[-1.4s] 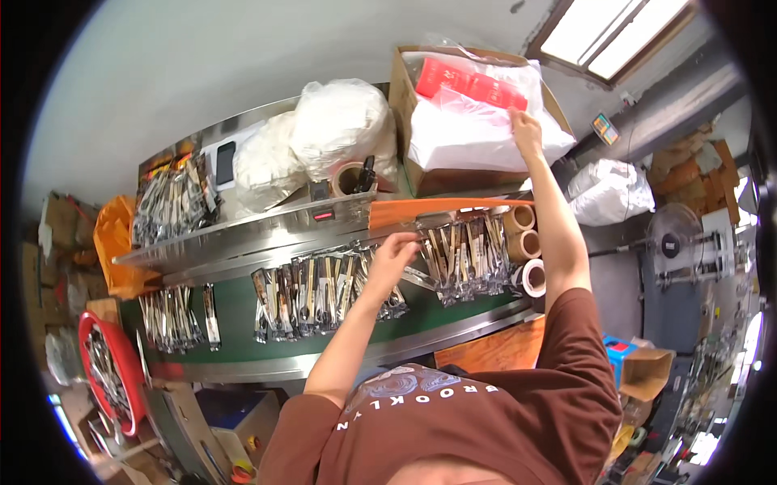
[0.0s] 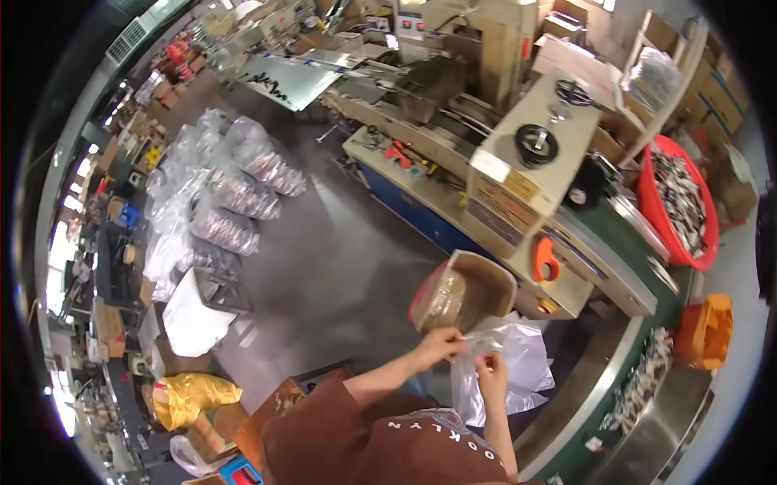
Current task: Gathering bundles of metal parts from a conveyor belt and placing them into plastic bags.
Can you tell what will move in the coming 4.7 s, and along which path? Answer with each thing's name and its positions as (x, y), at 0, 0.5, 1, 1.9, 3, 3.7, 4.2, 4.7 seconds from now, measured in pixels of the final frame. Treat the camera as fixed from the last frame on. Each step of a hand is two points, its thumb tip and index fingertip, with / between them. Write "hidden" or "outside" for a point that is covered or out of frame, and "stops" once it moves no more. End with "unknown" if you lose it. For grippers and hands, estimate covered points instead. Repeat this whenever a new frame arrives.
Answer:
clear plastic bag: (504, 367) (411, 359) (479, 277) (465, 306) hidden hidden hidden hidden
left hand: (464, 344)/(462, 345) (366, 327)/(361, 333) (440, 247)/(440, 252) (410, 315)/(405, 319) (541, 481)/(557, 479) outside outside outside/(563, 479)
right hand: (482, 358)/(482, 363) (449, 393)/(449, 394) (520, 304)/(522, 308) (479, 332)/(478, 334) outside outside outside outside

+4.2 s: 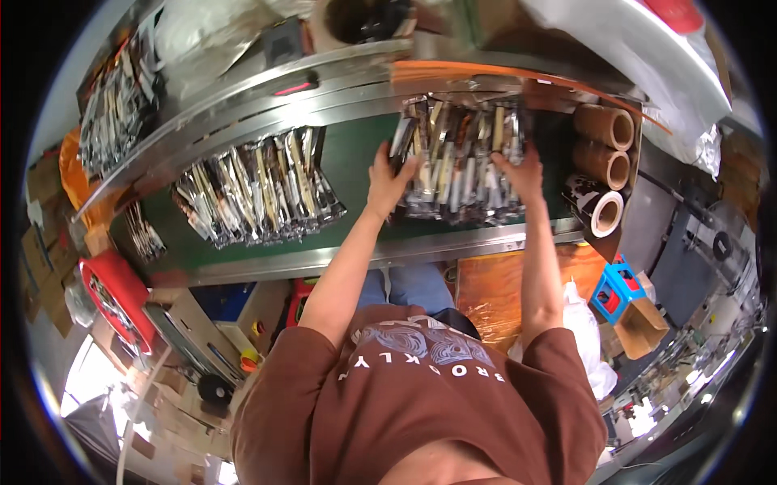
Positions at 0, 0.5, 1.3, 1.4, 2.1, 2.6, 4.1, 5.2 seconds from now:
bundle of wrapped cutlery packets: (459, 160) (353, 155) (255, 425) (283, 426) (313, 358) (317, 383) (317, 383) hidden
bundle of wrapped cutlery packets: (257, 188) (257, 188) (257, 188) (257, 188) (257, 188) (257, 188) (278, 397) (324, 376)
left hand: (413, 163)/(384, 147) (325, 150)/(331, 152) (301, 426)/(265, 422) (311, 434)/(293, 431) (334, 345)/(327, 352) (251, 353)/(241, 356) (270, 394)/(274, 387) (330, 370)/(333, 379)
right hand: (493, 158)/(530, 138) (410, 114)/(406, 114) (284, 392)/(269, 368) (307, 399)/(290, 390) (320, 359)/(316, 348) (350, 209)/(358, 194) (278, 409)/(272, 409) (322, 389)/(319, 394)

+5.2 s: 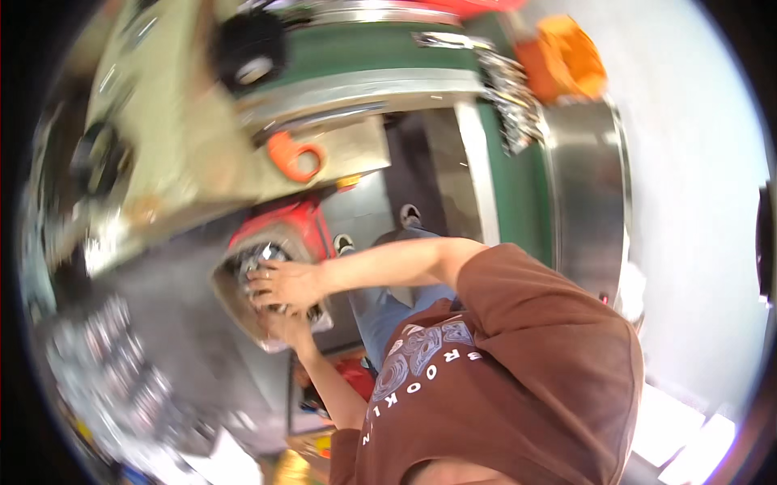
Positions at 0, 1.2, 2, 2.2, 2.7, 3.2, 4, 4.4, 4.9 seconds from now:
bundle of wrapped cutlery packets: (510, 99) (510, 99) (510, 99) (510, 99) (510, 99) (510, 99) (510, 99) (510, 99) (547, 228)
single wrapped cutlery packet: hidden (542, 137) (591, 160) (596, 167) (602, 183) (601, 195) (574, 233) (530, 288) hidden
single wrapped cutlery packet: hidden hidden hidden hidden hidden (603, 109) (603, 109) (535, 98) hidden
left hand: (305, 295)/(269, 296) (537, 152)/(530, 146) (586, 178)/(583, 171) (591, 185)/(587, 180) (591, 203)/(583, 197) (585, 212)/(578, 209) (571, 196)/(560, 187) (509, 107)/(513, 88) (548, 225)/(533, 213)
right hand: (290, 299)/(267, 293) (570, 172)/(567, 172) (541, 170)/(534, 171) (590, 174)/(581, 164) (607, 179)/(604, 175) (608, 191)/(604, 188) (585, 230)/(580, 231) (540, 274)/(529, 288) (541, 241)/(528, 237)

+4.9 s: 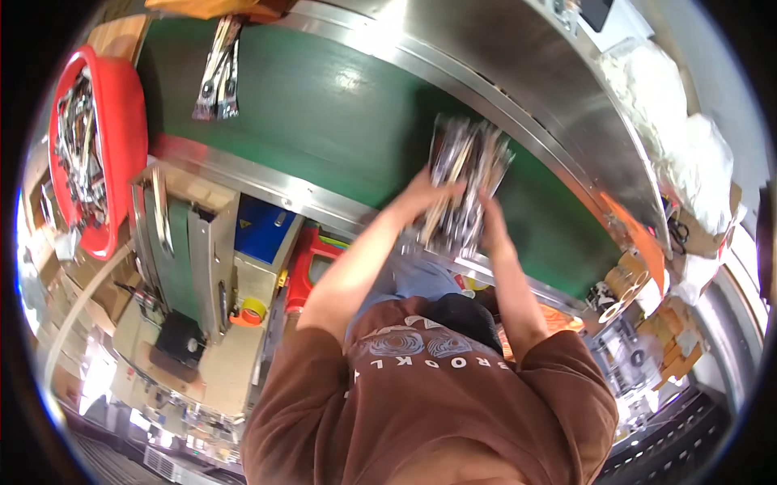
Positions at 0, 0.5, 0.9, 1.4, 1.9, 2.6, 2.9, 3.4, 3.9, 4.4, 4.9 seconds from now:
clear plastic bag: hidden (307, 366) (307, 366) (315, 343) (311, 367) (367, 408) (456, 400) (492, 383) (466, 363) (472, 369) (483, 382)
bundle of wrapped cutlery packets: (461, 184) (318, 324) (318, 395) (323, 370) (314, 361) hidden hidden hidden hidden hidden hidden
orange tape dispenser: hidden (437, 392) (437, 392) (437, 392) (437, 392) (437, 392) (437, 392) (449, 409) (506, 382) (453, 427) (445, 388)
left hand: (462, 176)/(446, 151) (345, 265)/(335, 237) (318, 382)/(310, 372) (351, 353)/(351, 347) (339, 380)/(343, 381) (366, 407)/(369, 405) (444, 409)/(446, 399) (492, 385)/(486, 379) (476, 373)/(468, 372) (477, 369)/(473, 367) (493, 381)/(490, 372)
right hand: (485, 180)/(471, 176) (335, 229)/(336, 207) (324, 403)/(324, 392) (314, 353)/(319, 374) (303, 332)/(314, 356) (365, 416)/(368, 418) (447, 419)/(449, 422) (451, 412)/(448, 403) (519, 370)/(510, 369) (453, 430)/(451, 429) (440, 380)/(440, 387)

